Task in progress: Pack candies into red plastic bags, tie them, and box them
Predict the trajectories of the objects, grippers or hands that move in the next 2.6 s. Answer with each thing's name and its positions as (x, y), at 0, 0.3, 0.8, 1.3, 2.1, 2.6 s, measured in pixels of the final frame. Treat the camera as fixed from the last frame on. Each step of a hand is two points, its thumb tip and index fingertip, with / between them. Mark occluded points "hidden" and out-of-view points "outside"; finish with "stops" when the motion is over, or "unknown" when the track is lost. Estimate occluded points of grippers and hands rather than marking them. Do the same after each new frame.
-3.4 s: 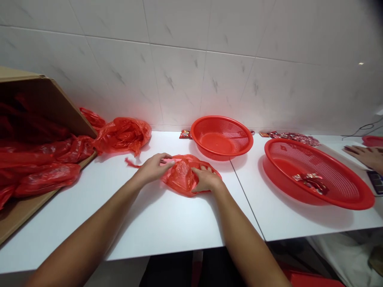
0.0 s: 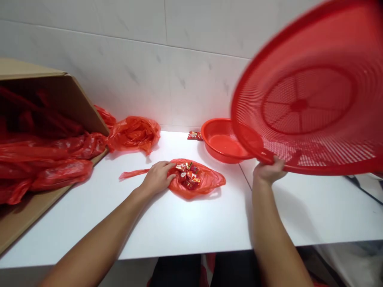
red plastic bag: (195, 180) (193, 180) (192, 179) (191, 178) (207, 163) (209, 167)
large red colander: (311, 100) (339, 163) (336, 180) (323, 170) stops
left hand: (174, 174)/(176, 167) (163, 169)/(163, 162) (163, 164)/(159, 171) (164, 158)/(158, 166) (187, 121)/(183, 121) (193, 126)/(197, 121)
right hand: (274, 159)/(278, 158) (303, 170)/(308, 173) (303, 177)/(309, 180) (216, 183)/(222, 189) (227, 116)/(220, 124) (195, 145)/(200, 155)

